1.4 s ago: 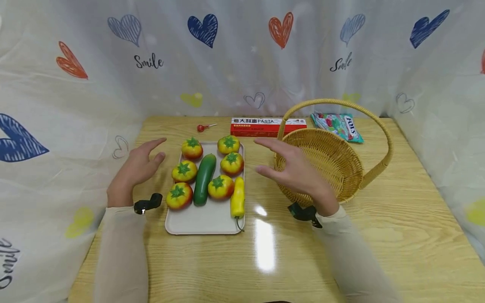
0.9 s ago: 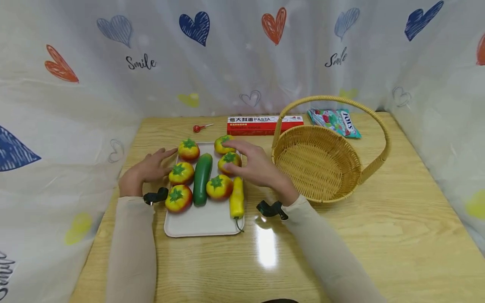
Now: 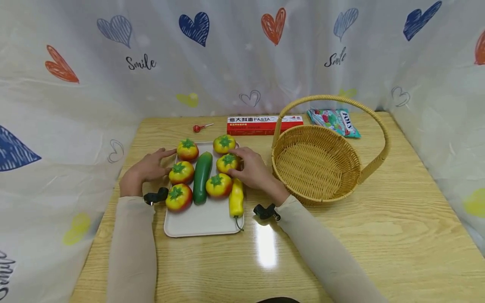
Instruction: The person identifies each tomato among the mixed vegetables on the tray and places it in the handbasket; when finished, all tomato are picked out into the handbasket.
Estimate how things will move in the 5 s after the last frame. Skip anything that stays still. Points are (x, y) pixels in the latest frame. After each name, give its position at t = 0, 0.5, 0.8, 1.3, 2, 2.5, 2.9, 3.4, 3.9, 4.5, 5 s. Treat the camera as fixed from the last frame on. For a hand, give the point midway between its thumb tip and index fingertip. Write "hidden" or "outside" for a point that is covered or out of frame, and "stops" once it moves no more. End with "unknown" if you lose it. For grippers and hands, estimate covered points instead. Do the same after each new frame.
yellow-red tomato: (227, 164) (225, 160) (235, 161) (288, 154) (289, 161) (282, 154) stops
yellow-red tomato: (218, 186) (218, 186) (218, 186) (218, 186) (218, 186) (218, 186) (218, 186) (218, 186) (219, 182) (246, 179) (301, 174)
right hand: (225, 160) (223, 158) (233, 158) (287, 153) (289, 158) (270, 163) (235, 167) (217, 180) (217, 182) (248, 178) (301, 174)

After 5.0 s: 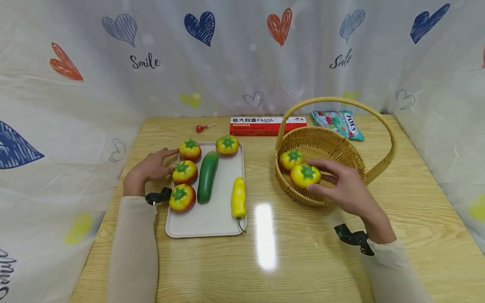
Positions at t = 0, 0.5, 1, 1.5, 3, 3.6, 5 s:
yellow-red tomato: (305, 176) (293, 171) (292, 152) stops
yellow-red tomato: (227, 146) (227, 146) (227, 146) (227, 146) (224, 145) (266, 169) (294, 173)
right hand: (305, 176) (292, 172) (293, 168) (252, 157) (223, 143) (269, 169) (295, 176)

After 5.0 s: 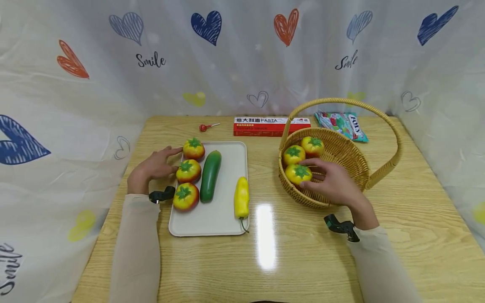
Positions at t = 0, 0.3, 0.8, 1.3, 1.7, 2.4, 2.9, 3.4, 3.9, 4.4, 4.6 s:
yellow-red tomato: (186, 197) (186, 197) (186, 197) (186, 197) (186, 197) (180, 209) (181, 212) (222, 206) (300, 187) (319, 187) (311, 186)
right hand: (299, 177) (301, 175) (287, 169) (225, 181) (188, 194) (181, 206) (181, 209) (224, 205) (304, 187) (321, 186) (314, 186)

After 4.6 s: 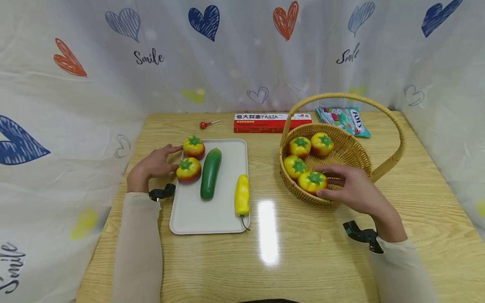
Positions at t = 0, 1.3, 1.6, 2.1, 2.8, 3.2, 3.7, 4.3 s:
yellow-red tomato: (312, 183) hidden (302, 177) stops
yellow-red tomato: (193, 147) (193, 147) (193, 147) (193, 147) (192, 142) (207, 151) (286, 153) (319, 160)
right hand: (315, 183) (250, 153) (217, 144) (191, 142) (186, 140) (205, 149) (286, 153) (318, 160)

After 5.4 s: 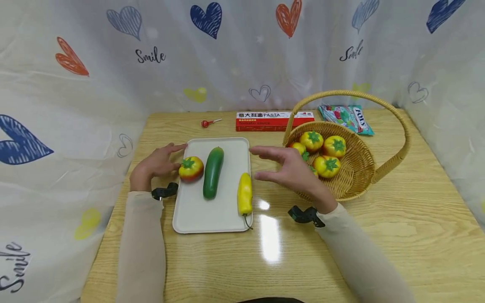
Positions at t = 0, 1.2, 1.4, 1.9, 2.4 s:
yellow-red tomato: (191, 169) (189, 172) (190, 171) (227, 177) (326, 176)
right hand: (250, 163) (184, 166) (184, 168) (223, 176) (325, 174)

